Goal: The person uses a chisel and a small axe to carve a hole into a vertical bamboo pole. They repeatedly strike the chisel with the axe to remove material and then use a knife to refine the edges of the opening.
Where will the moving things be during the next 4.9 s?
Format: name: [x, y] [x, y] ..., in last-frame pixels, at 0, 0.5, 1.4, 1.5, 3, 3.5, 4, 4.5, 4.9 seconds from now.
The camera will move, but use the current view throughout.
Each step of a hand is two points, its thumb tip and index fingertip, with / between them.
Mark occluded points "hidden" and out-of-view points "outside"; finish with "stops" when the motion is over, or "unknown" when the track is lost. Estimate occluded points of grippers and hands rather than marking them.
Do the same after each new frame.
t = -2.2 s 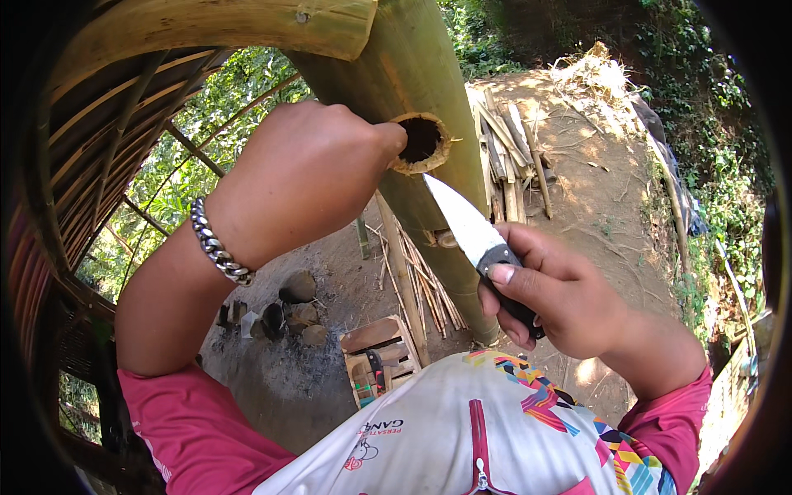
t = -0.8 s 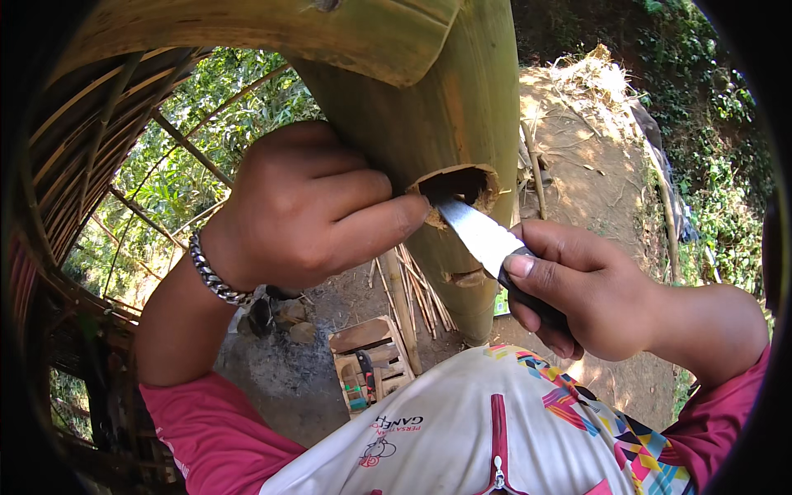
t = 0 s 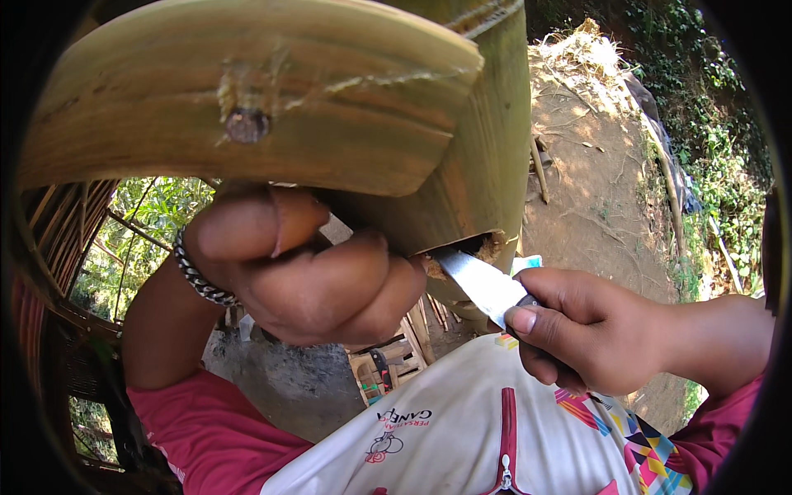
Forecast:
black-handled knife: [511, 304] [491, 305] [449, 307] [452, 322] [431, 317] [446, 300] [459, 297] [472, 311] [465, 273]
left hand: [392, 240]/[395, 261] [441, 246]/[429, 259] [377, 264]/[369, 286] [373, 270]/[363, 292] [342, 294]/[354, 236] [268, 165]/[239, 92] [333, 233]/[293, 174] [424, 284]/[368, 177] [487, 285]/[399, 190]
right hand: [511, 316]/[528, 347] [490, 322]/[518, 359] [442, 320]/[435, 353] [440, 333]/[434, 366] [439, 306]/[416, 320] [450, 296]/[420, 307] [458, 309]/[426, 304] [457, 332]/[447, 313] [462, 315]/[475, 329]

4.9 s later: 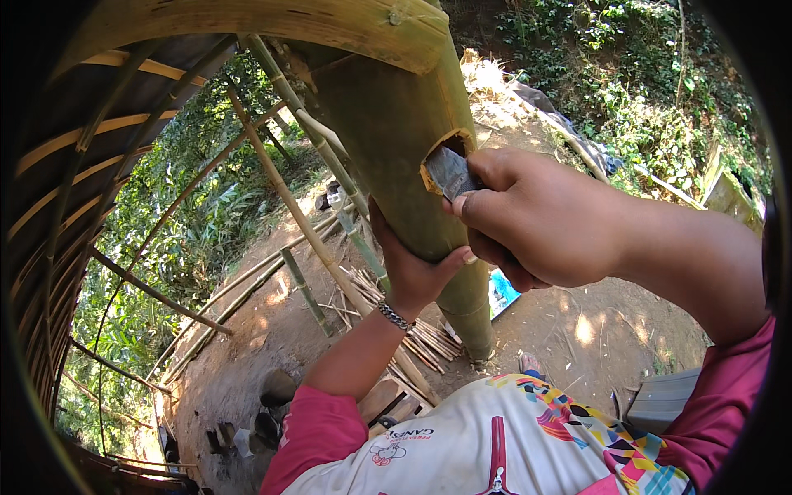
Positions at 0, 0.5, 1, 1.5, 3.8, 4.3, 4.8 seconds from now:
black-handled knife: [458, 183] [451, 169] [453, 171] [514, 192] hidden hidden [432, 344]
right hand: [470, 212]/[484, 230] [459, 199]/[487, 212] [464, 204]/[483, 193] [527, 216]/[538, 218] [451, 357]/[451, 347] [444, 366]/[440, 359] [448, 361]/[428, 360]

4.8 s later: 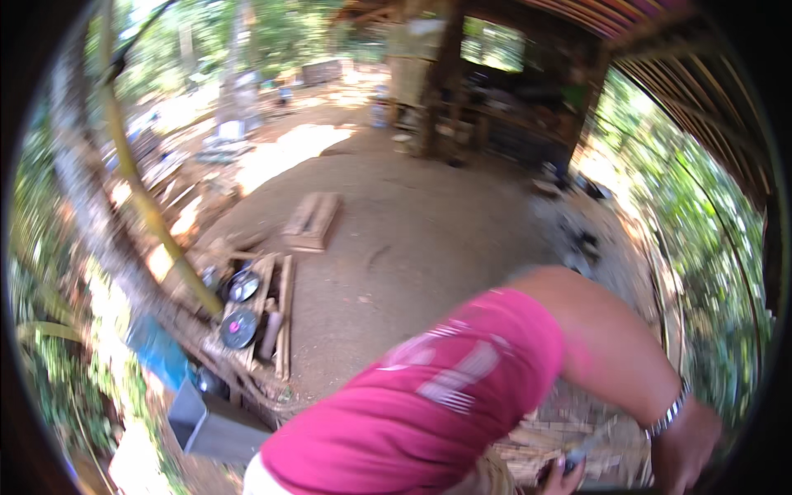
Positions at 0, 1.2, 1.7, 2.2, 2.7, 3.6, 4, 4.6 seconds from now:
black-handled knife: [577, 457] [644, 494] [672, 485] [667, 486] outside [684, 472] [675, 493] outside
left hand: [660, 471]/[668, 469] [639, 462]/[703, 463] [697, 401]/[689, 476] [705, 405]/[694, 476] unknown
right hand: [560, 455]/[569, 446] [646, 489]/[645, 479] [676, 487]/[678, 472] outside/[683, 483] outside [683, 459]/[673, 465] [666, 478]/[654, 484] outside

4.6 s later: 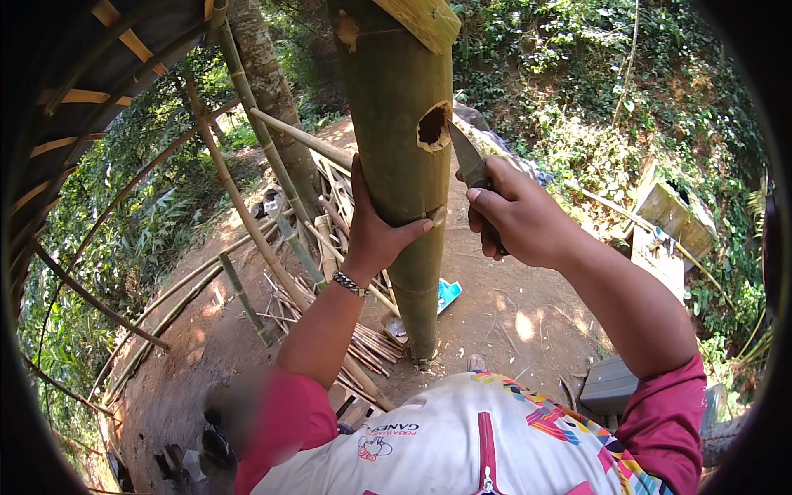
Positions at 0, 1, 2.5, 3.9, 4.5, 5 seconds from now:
black-handled knife: [476, 177] [416, 171] [413, 185] [437, 180] [423, 174] [431, 156]
left hand: [430, 226]/[359, 155] [422, 226]/[363, 161] [422, 234]/[364, 157] [417, 214]/[358, 153] [431, 230]/[371, 150] [428, 229]/[372, 152]
right hand: [469, 191]/[467, 192] [409, 163]/[395, 178] [412, 178]/[396, 183] [431, 187]/[423, 180] [406, 189]/[416, 191] [420, 183]/[431, 198]

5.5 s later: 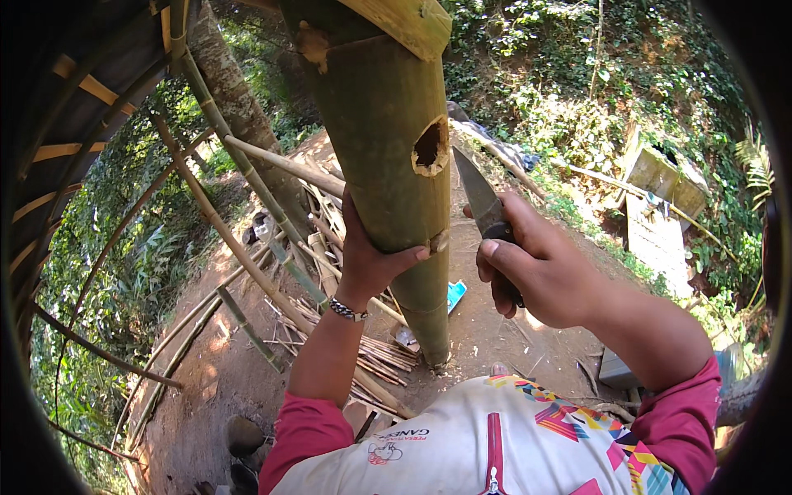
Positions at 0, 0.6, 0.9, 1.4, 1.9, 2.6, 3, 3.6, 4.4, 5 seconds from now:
black-handled knife: [489, 217] [485, 216] [486, 249] [468, 195] [443, 207] [433, 207] [445, 210] [434, 204] [473, 187] [450, 187]
left hand: [424, 254]/[359, 182] [418, 190]/[292, 146] [396, 176]/[295, 142] [429, 229]/[312, 187] [419, 226]/[308, 209] [391, 222]/[310, 194] [418, 225]/[313, 216] [432, 241]/[343, 205] [426, 235]/[324, 190] [437, 228]/[332, 182]
right hand: [486, 245]/[480, 223] [494, 234]/[471, 215] [496, 258]/[472, 255] [474, 191]/[473, 217] [438, 206]/[438, 230] [427, 192]/[414, 220] [438, 208]/[432, 230] [425, 187]/[412, 206] [477, 201]/[463, 204] [470, 232]/[471, 220]

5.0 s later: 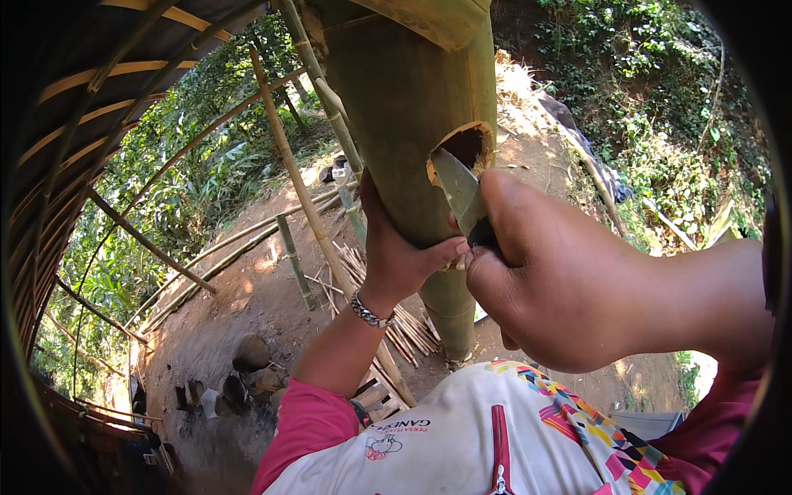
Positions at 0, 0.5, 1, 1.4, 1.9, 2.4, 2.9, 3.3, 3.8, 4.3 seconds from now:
black-handled knife: [471, 213] [491, 223] [562, 239] [540, 270] [528, 289] [552, 239] [568, 257] [583, 236] [596, 292] [542, 258]
left hand: [469, 242]/[375, 161] [468, 255]/[382, 160] [441, 247]/[346, 179] [429, 196]/[427, 161] [410, 199]/[412, 187] [428, 276]/[405, 264] [485, 222]/[439, 174] [558, 207]/[469, 149] [569, 163]/[461, 133] [543, 274]/[491, 227]
right hand: [471, 275]/[486, 259] [507, 266]/[514, 240] [561, 275]/[567, 259] [550, 299]/[532, 277] [544, 313]/[520, 297] [556, 270]/[535, 250] [568, 289]/[548, 264] [584, 262]/[567, 243] [596, 303]/[578, 291] [540, 227]/[528, 251]

